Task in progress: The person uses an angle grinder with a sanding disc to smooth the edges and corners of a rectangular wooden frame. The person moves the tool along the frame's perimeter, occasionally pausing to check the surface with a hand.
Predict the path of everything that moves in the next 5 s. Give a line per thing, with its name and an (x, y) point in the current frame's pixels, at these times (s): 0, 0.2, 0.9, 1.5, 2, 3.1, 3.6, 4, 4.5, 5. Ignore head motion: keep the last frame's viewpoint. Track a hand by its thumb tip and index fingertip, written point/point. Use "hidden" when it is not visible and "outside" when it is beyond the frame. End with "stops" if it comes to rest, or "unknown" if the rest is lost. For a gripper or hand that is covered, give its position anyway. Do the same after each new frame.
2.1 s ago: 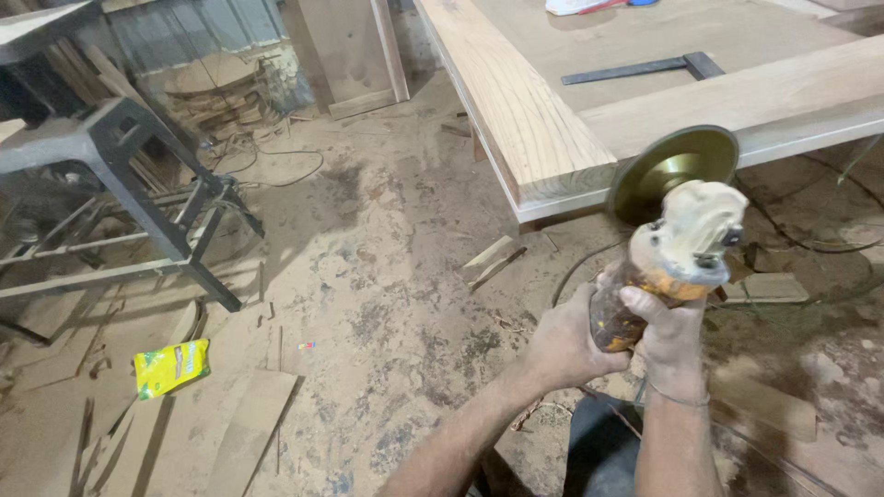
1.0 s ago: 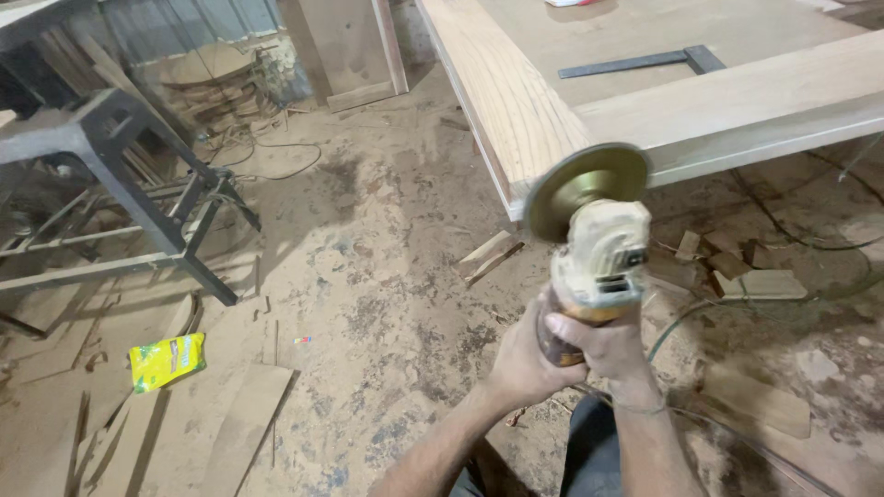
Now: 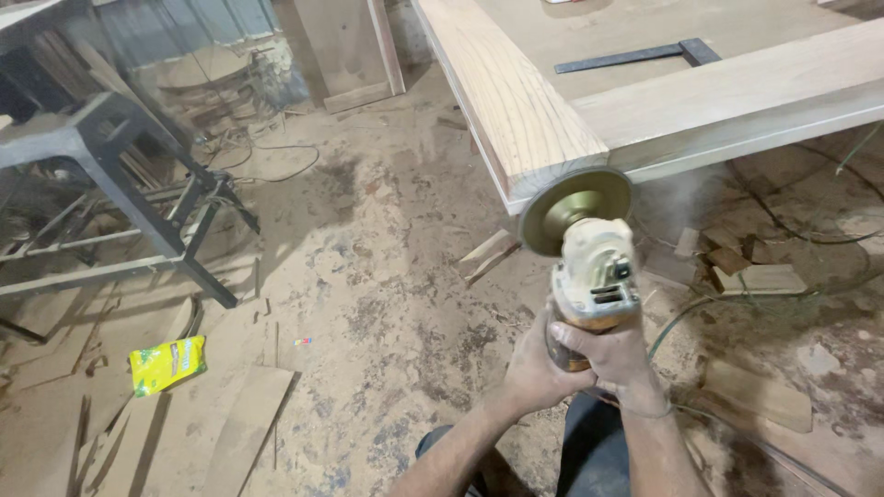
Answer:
orange angle grinder with sanding disc: (590, 283) (657, 267) (665, 257) (642, 247) (534, 277) (847, 381) (804, 383) (800, 393) (771, 370) (614, 261)
left hand: (593, 369)/(562, 296) (623, 366)/(594, 300) (622, 362)/(594, 298) (620, 350)/(590, 275) (584, 357)/(561, 291) (566, 183)/(525, 142) (580, 185)/(552, 138) (520, 208)/(528, 134) (526, 274)/(478, 216) (605, 356)/(562, 294)
right hand: (557, 329)/(569, 282) (608, 311)/(625, 268) (609, 300)/(627, 252) (595, 295)/(614, 243) (515, 329)/(521, 290) (854, 394)/(845, 361) (789, 401)/(777, 370) (795, 413)/(785, 378) (751, 390)/(754, 354) (571, 316)/(581, 259)

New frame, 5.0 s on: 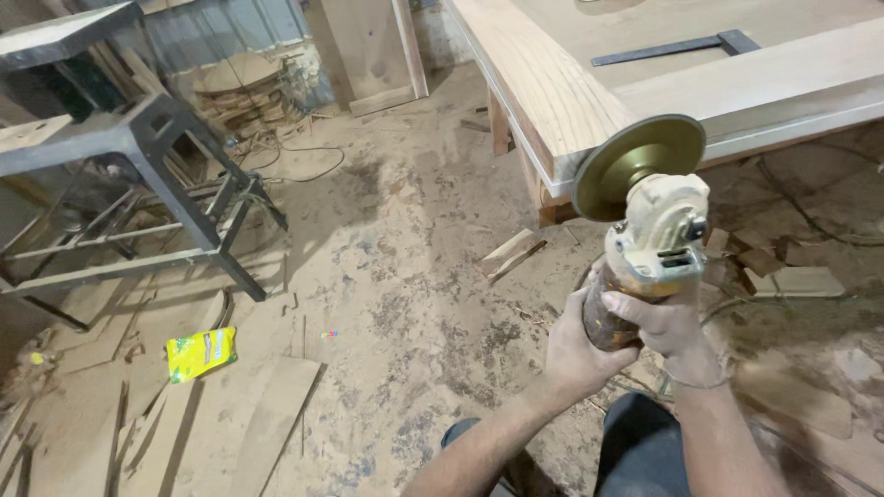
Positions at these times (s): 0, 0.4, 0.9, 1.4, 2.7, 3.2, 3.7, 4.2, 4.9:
orange angle grinder with sanding disc: (651, 248) (659, 238) (597, 253) (844, 205) (879, 358) outside outside outside outside
left hand: (640, 343)/(596, 283) (650, 333)/(608, 276) (633, 330)/(587, 280) (791, 306)/(752, 258) (643, 278)/(659, 240) (586, 180)/(676, 146) (505, 279)/(584, 233) (609, 229)/(617, 162) (514, 254)/(545, 250)
right hand: (608, 301)/(618, 246) (619, 285)/(637, 231) (571, 298)/(579, 259) (803, 241)/(816, 194) (866, 371)/(842, 339) outside/(876, 404) outside/(879, 403) outside unknown

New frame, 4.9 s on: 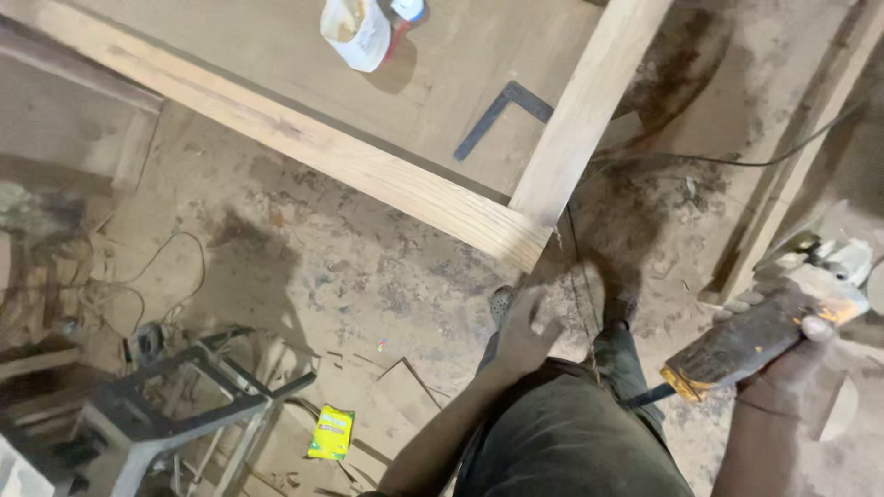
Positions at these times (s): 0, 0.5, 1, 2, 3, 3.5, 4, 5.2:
orange angle grinder with sanding disc: (794, 306) (672, 309) (567, 296) (545, 350) (547, 355) (548, 350) (559, 320) (661, 104)
left hand: (559, 324)/(547, 292) (628, 393)/(606, 344) (569, 377)/(540, 335) (549, 435)/(519, 399) (549, 438)/(522, 401) (549, 430)/(520, 391) (559, 401)/(530, 366) (661, 174)/(621, 168)
right hand: (798, 328)/(775, 298) (682, 309)/(660, 292) (566, 287)/(561, 280) (540, 347)/(550, 334) (546, 352)/(555, 337) (544, 340)/(550, 329) (555, 315)/(554, 305) (653, 97)/(654, 88)

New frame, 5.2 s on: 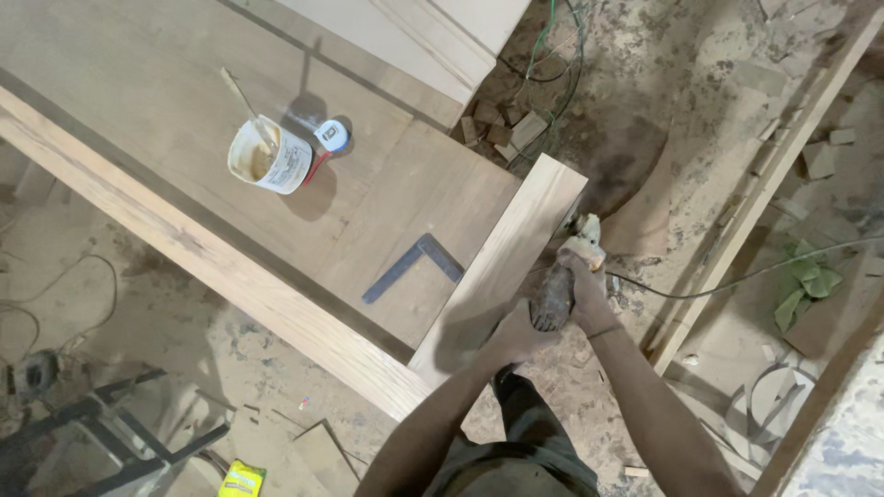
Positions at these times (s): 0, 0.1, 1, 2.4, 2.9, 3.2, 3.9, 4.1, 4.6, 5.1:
orange angle grinder with sanding disc: (570, 265) (575, 255) (482, 414) (442, 475) (436, 481) outside outside (515, 493) (538, 467) (487, 475)
left hand: (560, 340)/(531, 313) (571, 326)/(537, 305) outside/(456, 443) outside outside outside outside outside outside/(477, 484) outside/(433, 459)
right hand: (564, 257)/(567, 246) (573, 245)/(581, 234) (471, 409)/(483, 393) (437, 463)/(441, 447) (429, 468)/(436, 452) (429, 487)/(431, 480) (517, 486)/(513, 471) (527, 463)/(524, 450) (555, 439)/(553, 426) (503, 463)/(514, 452)

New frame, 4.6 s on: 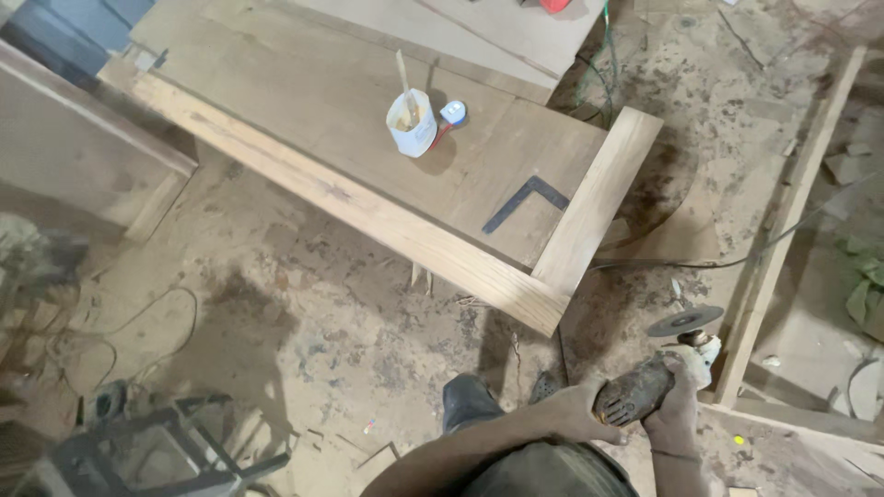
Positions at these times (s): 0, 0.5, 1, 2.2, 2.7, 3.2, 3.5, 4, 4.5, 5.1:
orange angle grinder with sanding disc: (663, 376) (612, 389) (684, 391) (828, 117) (710, 76) (681, 127) (674, 127) (700, 139) stops
left hand: (617, 441)/(605, 396) (542, 425)/(552, 386) (622, 433)/(616, 415) (776, 176)/(758, 180) (781, 92)/(729, 126) (750, 112)/(711, 146) (742, 113)/(704, 146) (776, 124)/(734, 156) stops
right hand: (671, 361)/(665, 352) (623, 385)/(632, 376) (688, 387)/(694, 377) (827, 117)/(825, 112) (697, 76)/(685, 81) (675, 134)/(665, 136) (670, 136)/(659, 137) (693, 149)/(682, 150) stops

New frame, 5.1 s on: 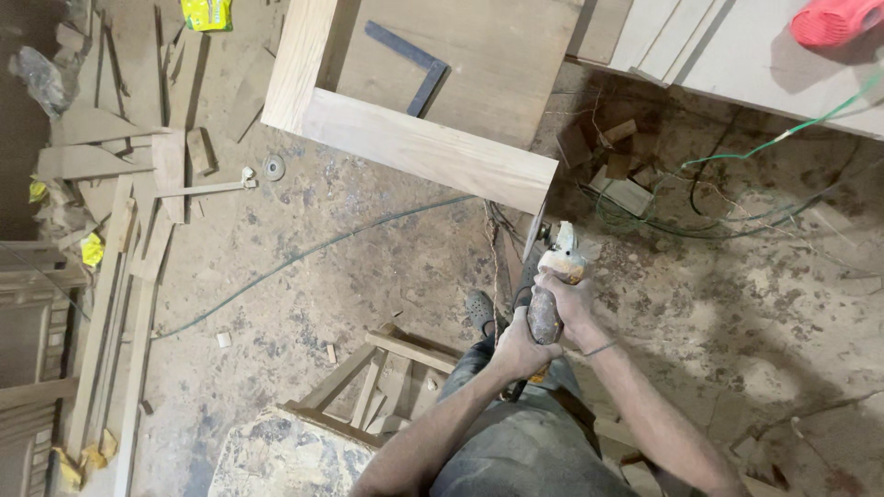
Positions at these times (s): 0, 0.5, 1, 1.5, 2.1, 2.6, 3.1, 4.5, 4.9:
orange angle grinder with sanding disc: (551, 283) (555, 271) (561, 286) (559, 273) (556, 276) (562, 249) (555, 283) (573, 237) (555, 287)
left hand: (560, 348)/(531, 313) (561, 336)/(532, 295) (567, 355)/(537, 320) (567, 341)/(535, 304) (564, 343)/(531, 306) (575, 313)/(537, 282) (569, 350)/(532, 310) (581, 308)/(545, 271) (568, 355)/(533, 322)
right hand: (540, 275)/(547, 263) (543, 264)/(549, 253) (549, 280)/(554, 272) (547, 268)/(550, 260) (543, 272)/(548, 262) (550, 241)/(552, 233) (543, 279)/(544, 269) (562, 233)/(566, 222) (548, 277)/(546, 274)

